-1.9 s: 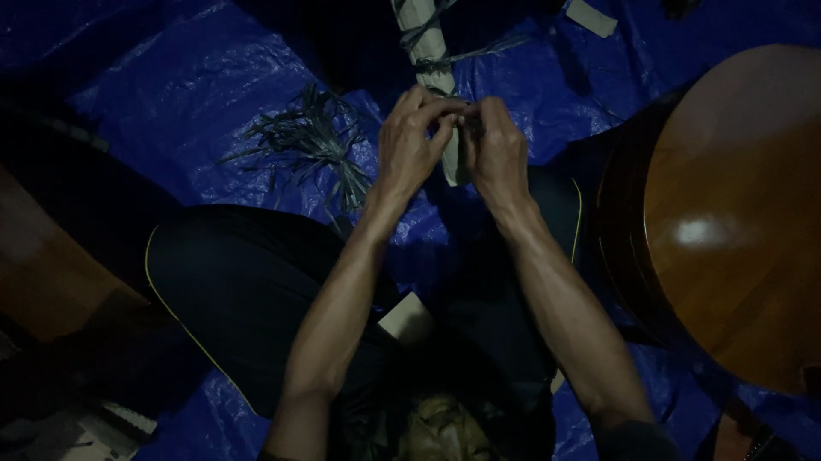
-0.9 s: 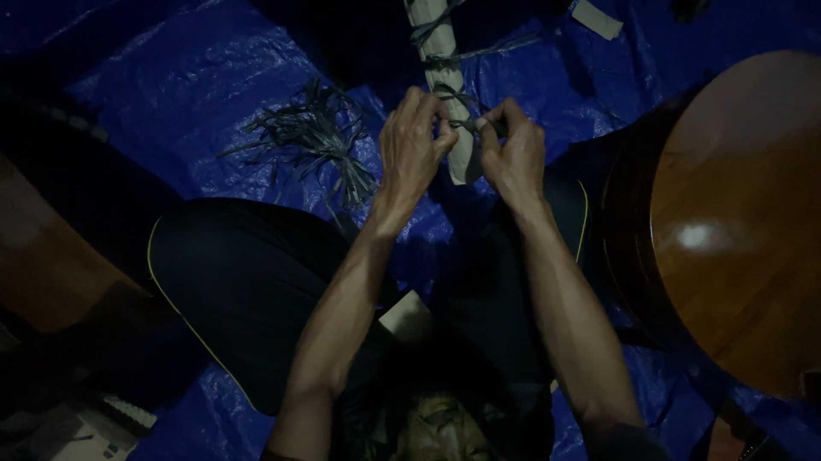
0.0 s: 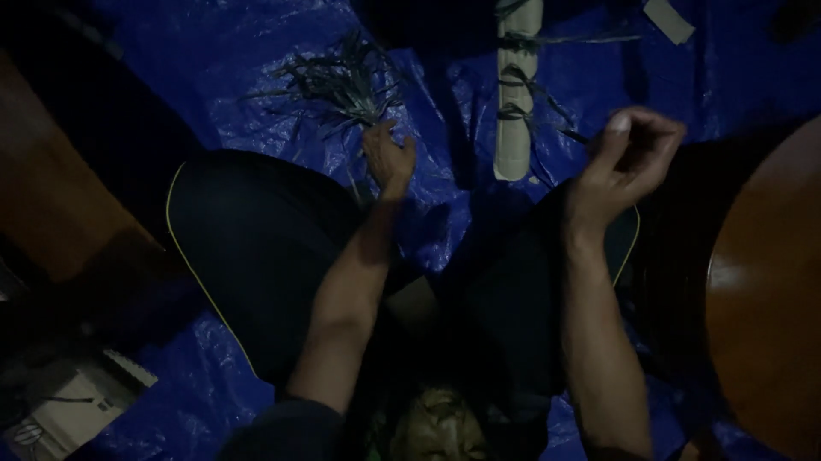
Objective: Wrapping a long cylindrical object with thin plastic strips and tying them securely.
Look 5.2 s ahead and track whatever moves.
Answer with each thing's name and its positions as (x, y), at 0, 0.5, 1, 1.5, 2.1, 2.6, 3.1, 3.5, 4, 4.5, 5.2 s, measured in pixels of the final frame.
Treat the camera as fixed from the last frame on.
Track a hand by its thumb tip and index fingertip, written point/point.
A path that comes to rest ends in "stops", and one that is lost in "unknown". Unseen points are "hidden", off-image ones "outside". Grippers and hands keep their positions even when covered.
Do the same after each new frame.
bundle of dark plastic strips: (344, 87) (357, 86) (365, 94) (351, 71) (371, 86) (387, 89) (379, 92) (355, 89) (354, 111) stops
thin dark plastic strip: hidden hidden hidden hidden hidden (453, 95) (472, 101) (514, 118) (551, 132) (527, 121) (480, 124)
left hand: (407, 136)/(389, 121) (402, 117)/(391, 117) (398, 97)/(400, 88) (419, 105)/(422, 120) (420, 130)/(416, 125) (429, 146)/(425, 152) (409, 130)/(403, 128) (386, 119)/(384, 131) (432, 125)/(428, 110) (476, 121)/(474, 97) (460, 120)/(460, 115)
right hand: (623, 114)/(626, 119) (537, 125)/(545, 128) (453, 131)/(458, 136) (443, 106)/(445, 101) (444, 102)/(459, 80) (468, 95)/(476, 80) (502, 90)/(497, 94) (639, 100)/(626, 97) (706, 53)/(700, 50) (553, 116)/(550, 102) (567, 134)/(566, 129)

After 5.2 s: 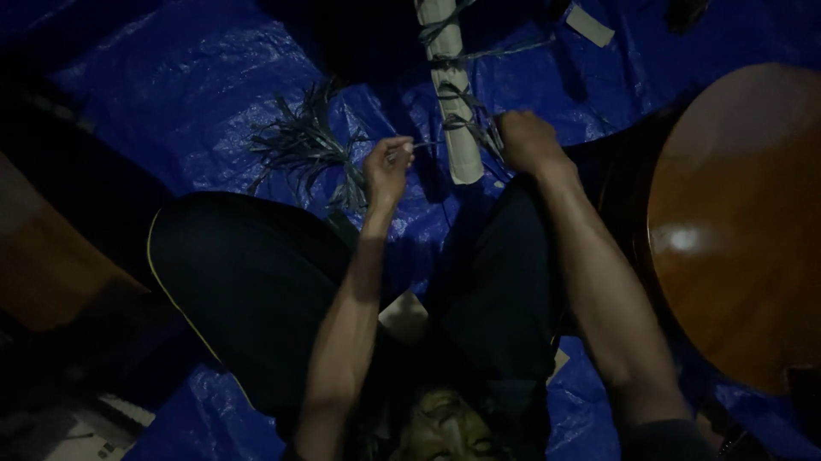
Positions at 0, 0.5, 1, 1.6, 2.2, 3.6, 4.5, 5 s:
thin dark plastic strip: (430, 143) (425, 137) (429, 138) (432, 161) (446, 172) (442, 162) (456, 145) (457, 150)
left hand: (411, 142)/(411, 138) (394, 136)/(388, 126) (385, 140)/(379, 134) (420, 174)/(412, 167) (442, 183)/(436, 178) (443, 171)/(429, 153) (468, 143)/(462, 135) (446, 146)/(451, 145)
right hand: (508, 140)/(507, 136) (472, 176)/(480, 182) (446, 185)/(450, 185) (449, 171)/(458, 169) (459, 159)/(467, 126) (451, 166)/(451, 150) (456, 156)/(453, 135) (459, 154)/(461, 151)

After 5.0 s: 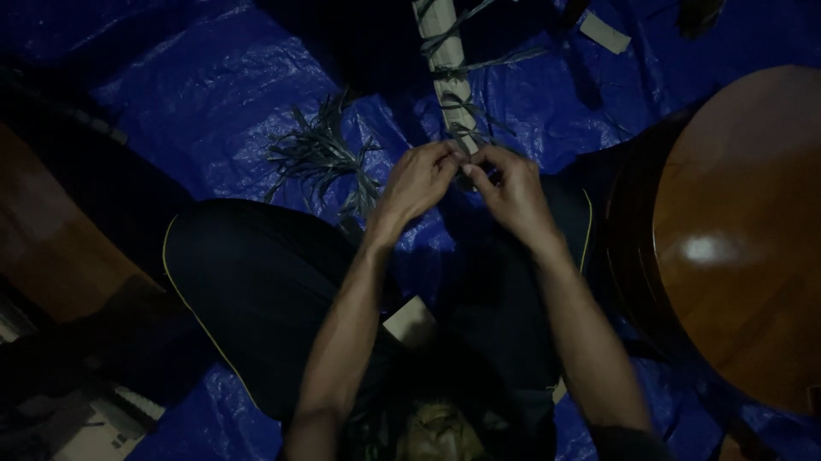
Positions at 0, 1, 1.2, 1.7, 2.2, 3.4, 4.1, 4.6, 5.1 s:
left hand: (453, 158)/(459, 157) (433, 155)/(441, 162) (432, 154)/(437, 162) (455, 171)/(456, 170) (456, 160)/(454, 151) (470, 161)/(465, 155) (466, 151)/(466, 144) (467, 155)/(468, 145) (445, 148)/(444, 146)
right hand: (465, 166)/(468, 163) (501, 151)/(507, 149) (503, 147)/(508, 144) (468, 152)/(473, 148) (469, 152)/(467, 147) (476, 157)/(483, 148) (475, 153)/(486, 146) (474, 151)/(483, 146) (489, 157)/(498, 149)

